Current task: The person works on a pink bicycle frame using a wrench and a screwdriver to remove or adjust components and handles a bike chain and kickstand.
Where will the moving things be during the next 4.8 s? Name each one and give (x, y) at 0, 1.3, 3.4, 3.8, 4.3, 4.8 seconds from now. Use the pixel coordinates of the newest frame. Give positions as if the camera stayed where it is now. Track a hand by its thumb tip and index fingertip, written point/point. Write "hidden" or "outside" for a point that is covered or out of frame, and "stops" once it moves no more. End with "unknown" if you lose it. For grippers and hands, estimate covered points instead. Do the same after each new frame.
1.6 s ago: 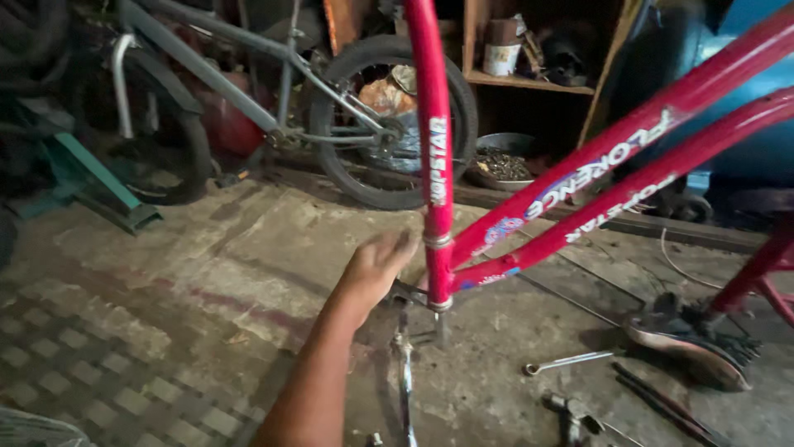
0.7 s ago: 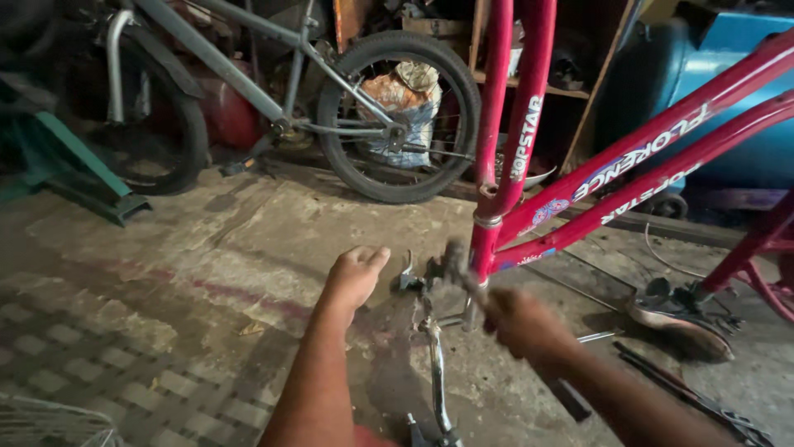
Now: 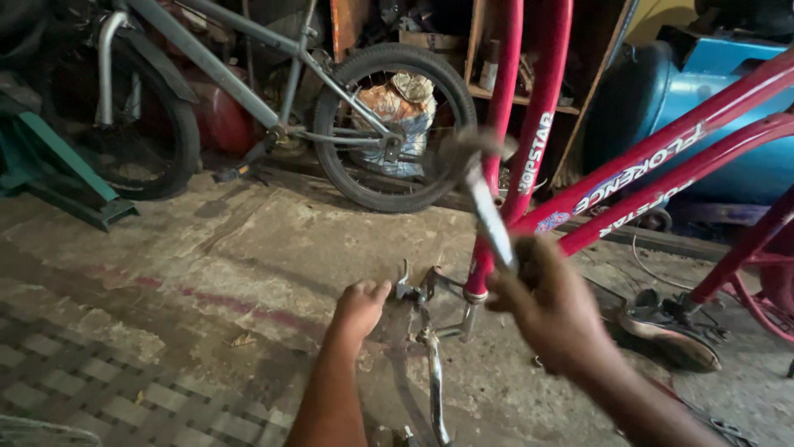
pink bicycle frame: (664, 186) (664, 186) (703, 149) (770, 126) (718, 112) (562, 142)
metal claw hammer: (489, 217) (461, 306) (497, 394) stops
left hand: (387, 281)/(378, 295) (392, 278)/(386, 284) (515, 198)/(473, 167) (511, 208)/(489, 200) (388, 182)/(367, 158) (183, 200)/(171, 203)
right hand: (494, 277)/(500, 260) (474, 337)/(483, 340) (658, 223)/(657, 202) (733, 138)/(719, 137) (654, 127)/(632, 133) (491, 159)/(467, 150)

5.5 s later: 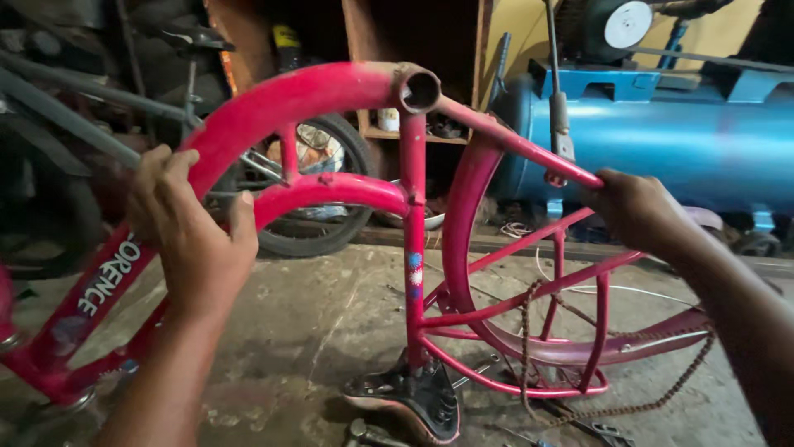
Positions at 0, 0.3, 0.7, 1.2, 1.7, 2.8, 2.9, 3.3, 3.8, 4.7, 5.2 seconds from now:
pink bicycle frame: (412, 199) (382, 189) (393, 198) (388, 196) (380, 190) (358, 191) (359, 192) (389, 188) (387, 196) (420, 259) (374, 195)
blue-handled screwdriver: outside outside outside hidden hidden outside outside (558, 317) (505, 256) (510, 241) (506, 245)
small open-end wrench: outside outside outside outside outside outside outside outside outside (512, 432) (502, 421)
left hand: (248, 196)/(193, 156) (328, 252)/(313, 218) (407, 262)/(381, 251) (419, 244)/(411, 261) (409, 239)/(402, 257) (392, 243)/(384, 256) (394, 248)/(386, 261) (403, 269)/(384, 259) (421, 277)/(413, 283) outside (480, 413)/(479, 412)
right hand: (582, 194)/(594, 194) (543, 178)/(551, 168) (542, 191)/(551, 177) (483, 416)/(470, 383) (481, 408)/(468, 367) outside outside (568, 324)/(554, 322) (517, 261)/(505, 260) (523, 240)/(524, 238) (512, 247)/(513, 242)

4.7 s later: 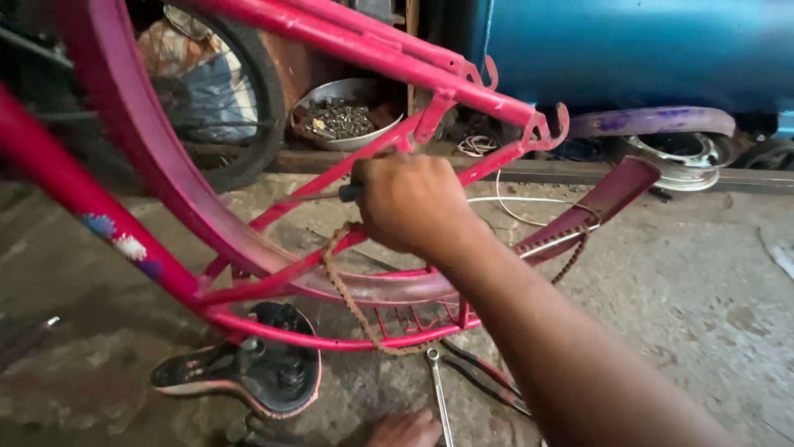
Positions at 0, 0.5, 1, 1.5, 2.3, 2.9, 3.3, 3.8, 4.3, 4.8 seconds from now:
pink bicycle frame: (136, 242) (48, 121) (87, 136) (85, 127) (94, 140) (4, 166) outside outside outside outside
blue-handled screwdriver: (346, 194) (340, 197) (301, 219) (291, 222) (299, 220) (298, 215) (295, 220) (298, 227) (295, 230) (288, 226)
small open-end wrench: (367, 435) (367, 417) (149, 288) (149, 287) (185, 289) (165, 298) (159, 305) (160, 305) (163, 307) (168, 304)
left hand: (430, 435)/(430, 430) (335, 411)/(338, 407) (173, 281)/(186, 276) (181, 277)/(185, 284) (216, 273)/(223, 282) (205, 281)/(218, 290) stops
right hand: (361, 192)/(370, 188) (352, 202)/(364, 191) (338, 218)/(339, 204) (332, 226)/(330, 207) (331, 220)/(324, 209) (326, 215)/(310, 204) (321, 224)/(305, 214) (322, 226)/(310, 221) (322, 243)/(310, 224) (320, 247)/(308, 222)

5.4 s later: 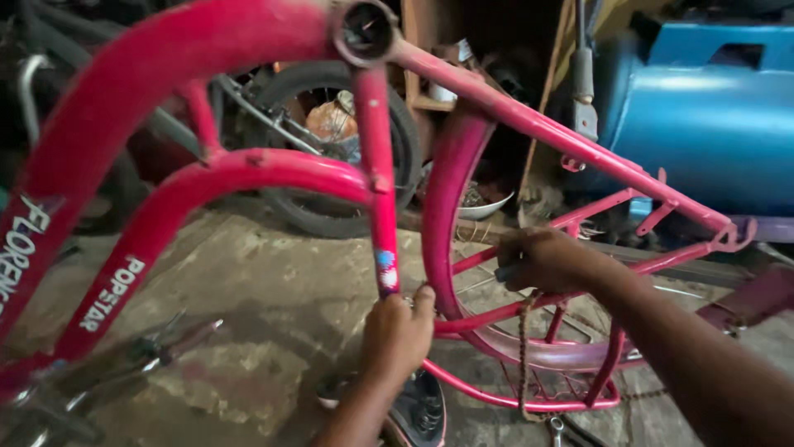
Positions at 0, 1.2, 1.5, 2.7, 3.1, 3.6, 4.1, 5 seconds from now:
pink bicycle frame: (380, 186) (365, 197) (370, 198) (392, 194) (392, 196) (385, 193) (379, 189) (386, 187)
blue-handled screwdriver: (502, 274) (526, 279) (526, 284) (472, 247) (463, 272) (449, 315) (431, 367) outside
left hand: (427, 289)/(422, 312) (433, 281)/(429, 290) (434, 280)/(432, 288) (428, 322)/(429, 315) (432, 319)/(429, 312) (431, 315)/(428, 308) (410, 418)/(404, 406) (434, 315)/(436, 307)
right hand: (509, 282)/(507, 269) (531, 281)/(525, 270) (531, 283)/(527, 274) (475, 275)/(474, 276) (463, 304)/(468, 305) (458, 301)/(461, 297) (442, 390)/(455, 381) (501, 296)/(513, 288)

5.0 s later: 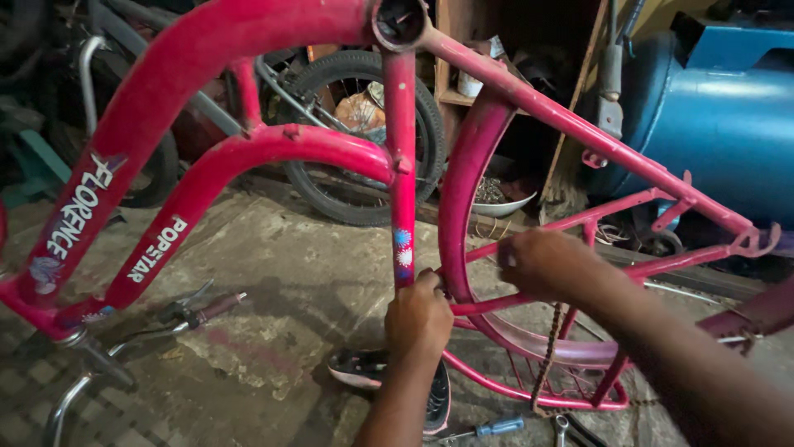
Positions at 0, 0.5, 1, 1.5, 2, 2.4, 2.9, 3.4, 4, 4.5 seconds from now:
right hand: (502, 277)/(516, 271) (458, 285)/(457, 284) (461, 288)/(461, 286) (464, 286)/(459, 286) (462, 287)/(460, 287) (464, 287)/(462, 286) (465, 284)/(468, 289) (466, 288)/(468, 287) (460, 286)/(461, 287) (465, 281)/(467, 285)

